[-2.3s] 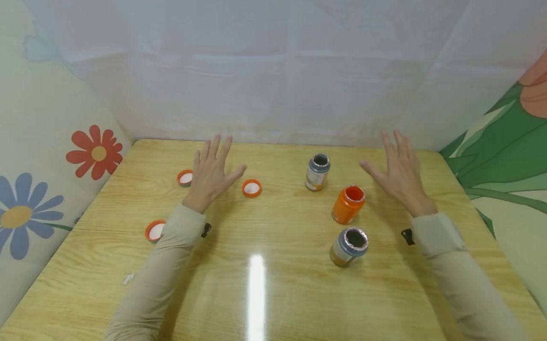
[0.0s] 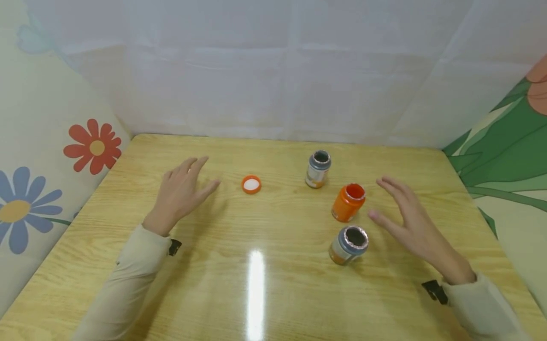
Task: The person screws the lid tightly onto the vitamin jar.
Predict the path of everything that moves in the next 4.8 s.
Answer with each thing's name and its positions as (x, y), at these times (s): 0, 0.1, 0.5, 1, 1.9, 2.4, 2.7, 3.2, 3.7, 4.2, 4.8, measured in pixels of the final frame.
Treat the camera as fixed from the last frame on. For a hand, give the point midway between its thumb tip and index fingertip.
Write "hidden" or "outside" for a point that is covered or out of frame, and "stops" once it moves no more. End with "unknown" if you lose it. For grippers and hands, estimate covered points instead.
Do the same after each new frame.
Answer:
large grey lid with orange inside: (152, 226) (152, 226) (152, 226) (152, 226) (152, 226) (152, 226) (152, 226) (157, 224) (157, 224) (157, 224) (164, 220)
left hand: (212, 169) (211, 171) (201, 180) (191, 189) (178, 200) (172, 209) (169, 213) (170, 223) (167, 227) (165, 227) (169, 223)
right hand: (378, 197) (378, 198) (374, 208) (370, 218) (357, 236) (347, 244) (345, 247) stops

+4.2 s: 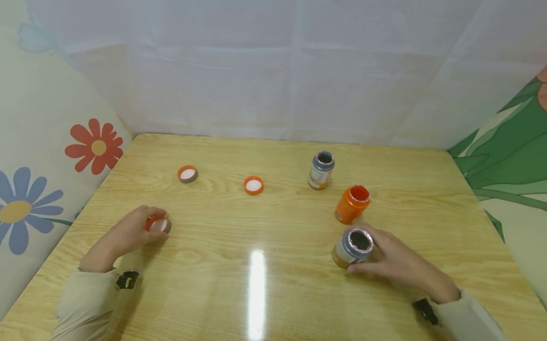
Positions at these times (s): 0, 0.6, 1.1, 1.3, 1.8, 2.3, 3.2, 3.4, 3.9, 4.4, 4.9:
large grey vitamin jar: (353, 248) (352, 248) (348, 246) (347, 245) (343, 245) (342, 246) (336, 245) (332, 246) (329, 246) (319, 247) (314, 247)
large grey lid with orange inside: (158, 225) (165, 222) (177, 220) (183, 218) (197, 219) (208, 219) (224, 219) (228, 219) (233, 219) (236, 220) (242, 221)
left hand: (166, 228) (171, 224) (184, 220) (189, 221) (202, 221) (213, 220) (228, 222) (230, 222) (234, 223) (238, 224) (243, 224)
right hand: (349, 254) (348, 254) (345, 254) (344, 254) (341, 254) (339, 255) (334, 253) (330, 254) (326, 254) (316, 255) (311, 256)

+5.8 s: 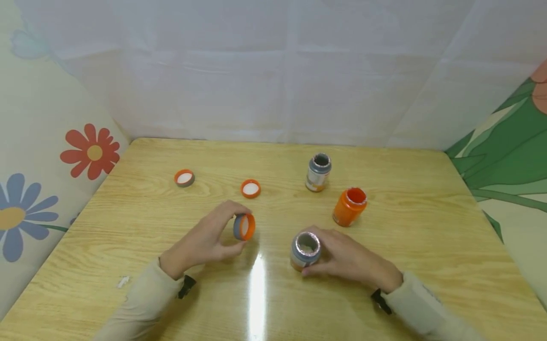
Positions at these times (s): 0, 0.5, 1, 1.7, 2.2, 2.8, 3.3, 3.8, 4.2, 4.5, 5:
large grey vitamin jar: (305, 251) (305, 251) (300, 253) (297, 253) (296, 253) (294, 254) stops
large grey lid with orange inside: (244, 226) (249, 228) (253, 229) (260, 233) (267, 237) (274, 241) (276, 243) stops
left hand: (247, 230) (252, 233) (256, 234) (263, 237) (271, 242) (278, 249) (282, 250) (285, 251) stops
right hand: (302, 260) (306, 259) (300, 261) (297, 260) (295, 262) (290, 259) stops

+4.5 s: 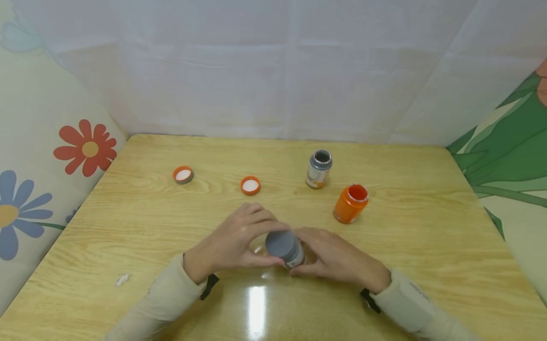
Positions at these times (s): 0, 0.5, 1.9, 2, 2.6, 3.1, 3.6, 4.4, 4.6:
large grey lid with orange inside: (280, 243) (281, 244) (298, 245) stops
left hand: (288, 249) (289, 250) (303, 248) (302, 247) (300, 248) (305, 248) stops

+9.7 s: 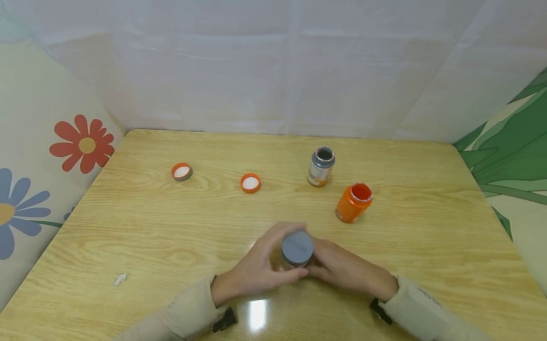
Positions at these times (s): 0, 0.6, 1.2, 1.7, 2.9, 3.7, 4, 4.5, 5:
large grey lid with orange inside: (297, 247) (298, 247) (297, 247) (297, 248) (297, 247) (297, 247) (297, 247) (297, 247) (288, 241)
left hand: (308, 250) (305, 250) (306, 253) (307, 253) (309, 252) (306, 250) (307, 250) (307, 250) (297, 242)

